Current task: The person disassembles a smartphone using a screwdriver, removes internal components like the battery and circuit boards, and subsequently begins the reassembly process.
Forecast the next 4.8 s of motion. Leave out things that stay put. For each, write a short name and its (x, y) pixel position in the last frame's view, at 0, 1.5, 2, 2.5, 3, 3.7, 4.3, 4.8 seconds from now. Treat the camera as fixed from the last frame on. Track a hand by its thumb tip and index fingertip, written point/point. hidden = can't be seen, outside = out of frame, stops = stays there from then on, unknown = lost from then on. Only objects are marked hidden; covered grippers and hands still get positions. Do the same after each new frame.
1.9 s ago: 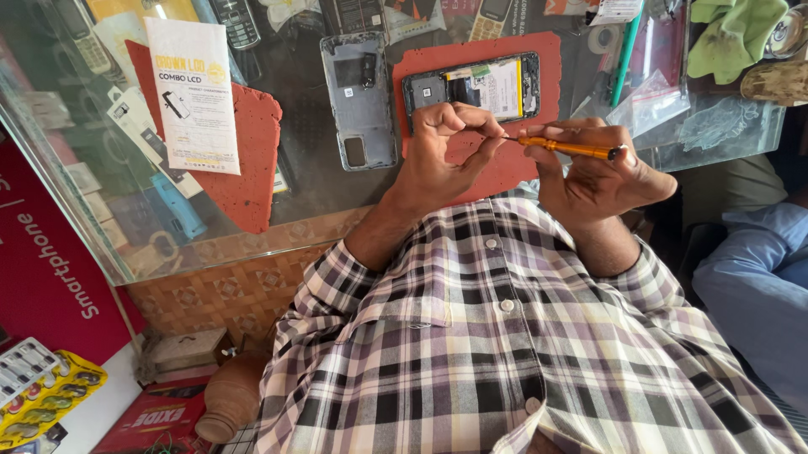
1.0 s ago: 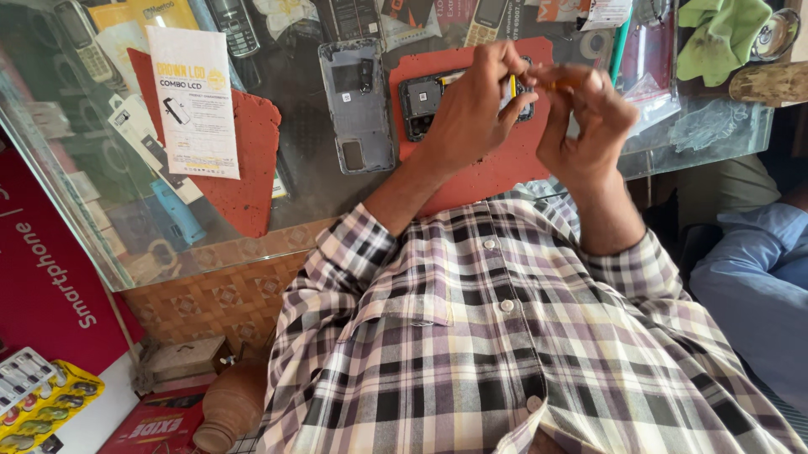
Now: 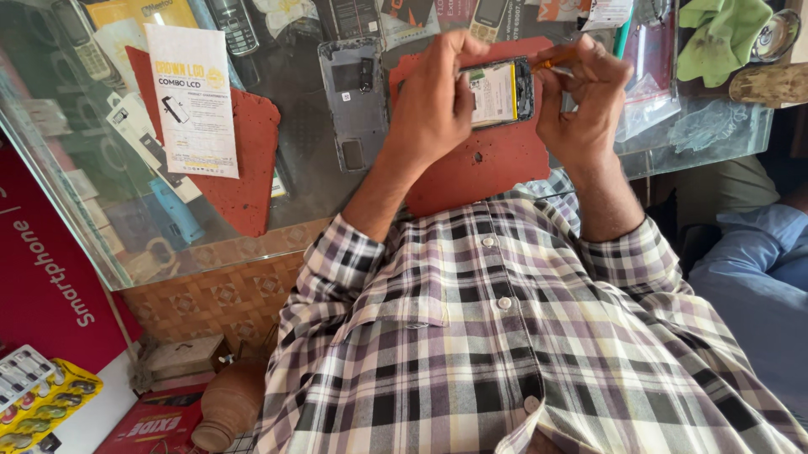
orange screwdriver: (555, 59) (561, 63) (553, 65) (567, 55) (563, 64) (585, 59) (581, 166) (570, 170)
left hand: (464, 79)/(472, 49) outside outside (368, 103)/(370, 101) (369, 90)/(361, 95) (404, 121)/(379, 107) (521, 153)/(493, 121) (521, 157)/(508, 149)
right hand: (550, 67)/(583, 38) (557, 81)/(594, 59) (543, 67)/(583, 55) (548, 73)/(625, 56) (548, 77)/(589, 54) (561, 63)/(622, 49) (555, 157)/(625, 182) (550, 162)/(614, 185)

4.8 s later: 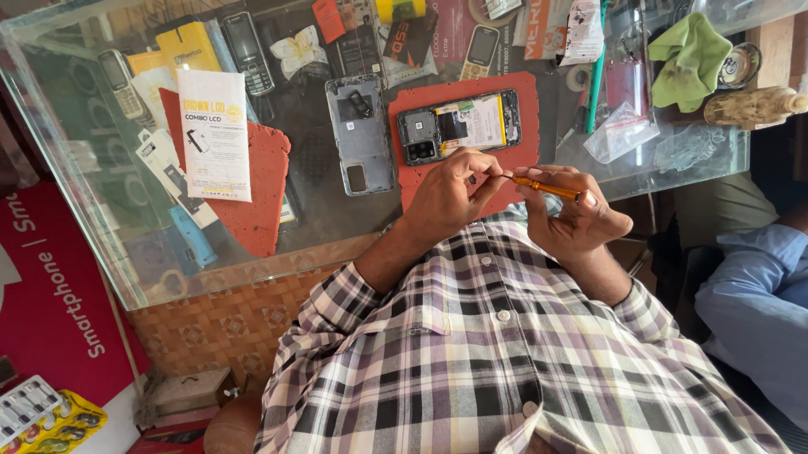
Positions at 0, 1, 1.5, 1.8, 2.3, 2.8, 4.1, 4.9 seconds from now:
orange screwdriver: (543, 187) (542, 136) (541, 135) (543, 134) (543, 135) (556, 133) (537, 103) (566, 168)
left hand: (503, 179)/(490, 172) (508, 142)/(514, 115) (511, 144)/(512, 122) (514, 148)/(512, 113) (516, 145)/(513, 111) (521, 146)/(513, 137) (470, 147)/(464, 143) (516, 167)/(500, 160)
right hand: (526, 182)/(580, 197) (538, 142)/(565, 127) (539, 141)/(566, 128) (540, 141)/(567, 126) (538, 142)/(565, 127) (546, 140)/(591, 121) (528, 120)/(571, 67) (552, 167)/(614, 163)

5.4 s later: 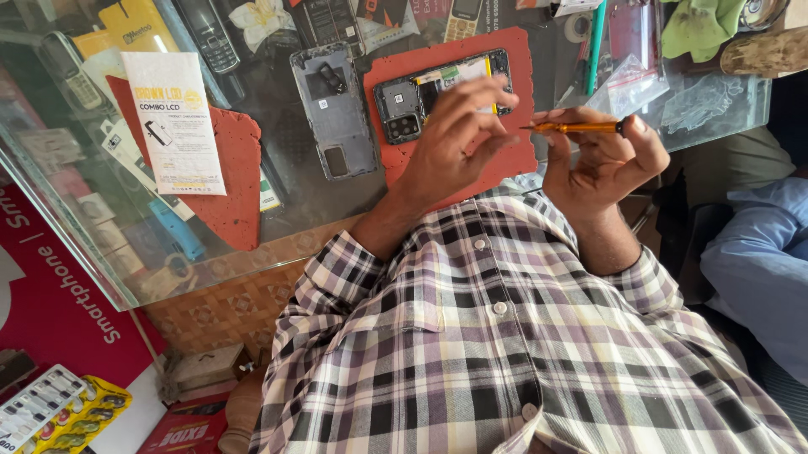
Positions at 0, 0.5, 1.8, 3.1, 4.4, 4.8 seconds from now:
orange screwdriver: (576, 127) (580, 138) (543, 102) (531, 102) (534, 104) (544, 102)
left hand: (520, 142)/(500, 136) (525, 138)/(511, 132) (509, 119)/(508, 102) (509, 115)/(508, 65) (341, 106)/(335, 99) (349, 94)/(345, 97)
right hand: (558, 125)/(625, 124) (558, 137)/(632, 141) (538, 105)/(569, 96) (524, 117)/(555, 100) (520, 122)/(555, 111) (534, 101)/(568, 96)

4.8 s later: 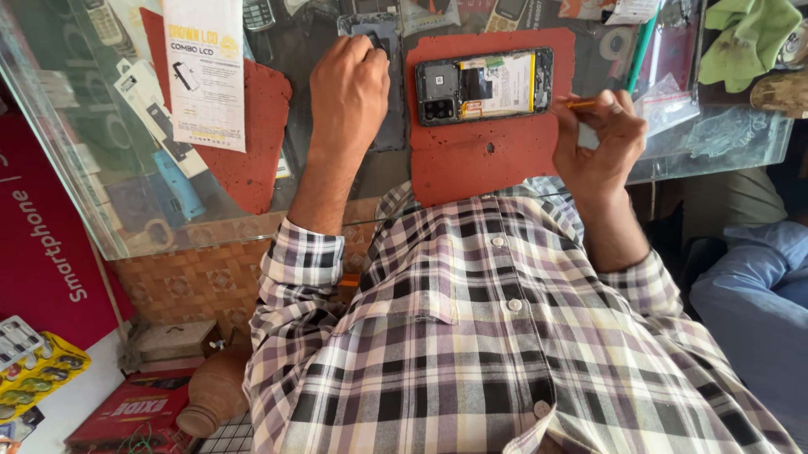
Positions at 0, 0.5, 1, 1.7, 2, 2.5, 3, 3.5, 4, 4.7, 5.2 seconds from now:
orange screwdriver: (579, 103) (576, 100) (586, 102) (526, 185) (518, 185) (455, 63) (434, 55) (424, 49) (421, 50) (417, 56) (414, 58)
small black camera lens cover: (375, 47) (375, 47) (375, 47) (375, 47) (375, 47) (375, 47) (377, 55) (379, 63) (378, 63) (372, 68) (370, 71)
left hand: (381, 66)/(377, 68) (380, 57)/(371, 56) (380, 74)/(369, 73) (474, 175)/(437, 168) (472, 174)/(437, 169) (435, 96)/(403, 71) (411, 90)/(398, 56) (373, 67)/(364, 49) (381, 71)/(375, 71) (387, 82)/(364, 49) (389, 82)/(367, 66)
right hand: (565, 103)/(610, 98) (571, 111)/(598, 107) (566, 103)/(609, 93) (507, 187)/(568, 189) (500, 185)/(563, 190) (462, 71)/(463, 55) (446, 56)/(447, 32) (424, 52)/(426, 22) (431, 55)/(427, 23) (418, 69)/(423, 34) (414, 70)/(418, 30)

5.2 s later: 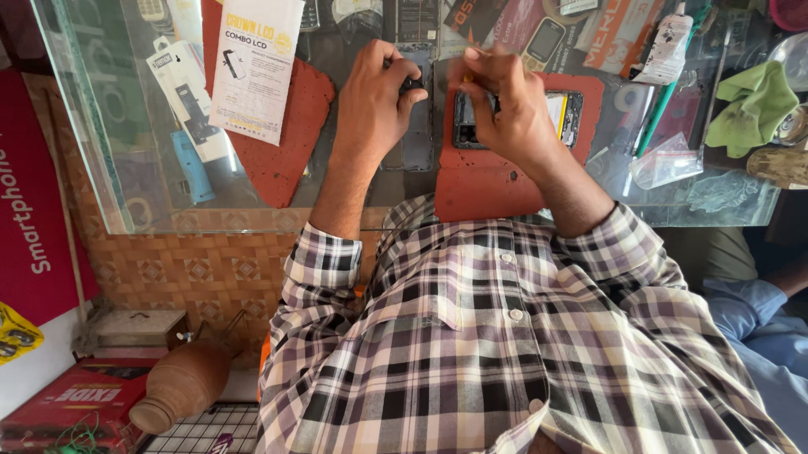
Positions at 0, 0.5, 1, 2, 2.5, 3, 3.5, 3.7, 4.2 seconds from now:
orange screwdriver: (467, 77) (473, 76) (468, 85) (576, 133) (549, 169) (528, 195) (513, 187) (494, 152) (490, 134)
small black camera lens cover: (412, 83) (414, 80) (410, 78) (411, 99) (412, 110) stops
left hand: (427, 96)/(411, 78) (414, 93)/(413, 72) (400, 81)/(398, 75) (411, 83)/(408, 78) (442, 139)/(420, 120) (471, 178)/(432, 170) (469, 179)/(433, 175) (471, 154)/(444, 144) (462, 149)/(440, 113)
right hand: (460, 89)/(481, 53) (465, 88)/(489, 54) (474, 87)/(481, 67) (556, 133)/(614, 131) (528, 168)/(626, 176) (503, 189)/(568, 201) (498, 185)/(533, 183) (494, 154)/(498, 139) (490, 140)/(509, 127)

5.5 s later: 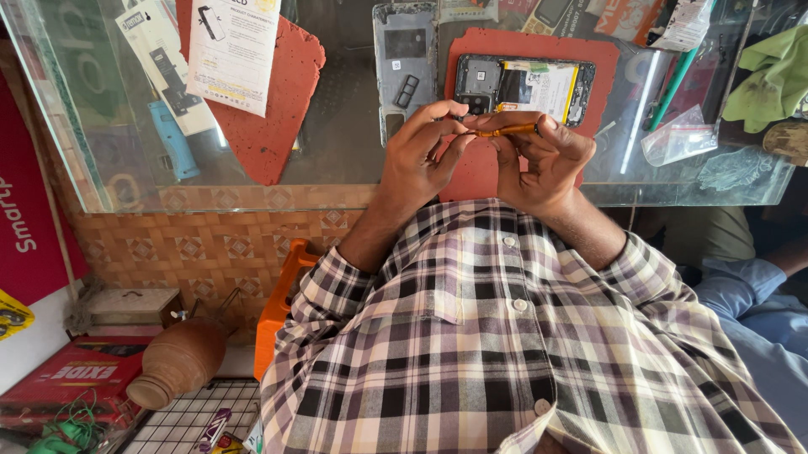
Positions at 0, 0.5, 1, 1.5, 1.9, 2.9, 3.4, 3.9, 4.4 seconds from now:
orange screwdriver: (508, 130) (500, 135) (493, 118) (491, 118) (491, 116) (478, 117) (483, 120) stops
left hand: (469, 136)/(459, 130) (467, 136)/(458, 131) (468, 132)/(450, 107) (468, 127)/(450, 106) (468, 126)/(449, 107) (461, 130)/(451, 113) (426, 123)/(439, 104) (413, 107)/(410, 95) (414, 109)/(404, 107)
right hand: (499, 133)/(544, 121) (491, 138)/(533, 127) (494, 124)/(517, 108) (492, 123)/(515, 107) (495, 121)/(518, 107) (473, 128)/(483, 102) (472, 133)/(490, 110) (481, 123)/(496, 101) (473, 122)/(512, 101)

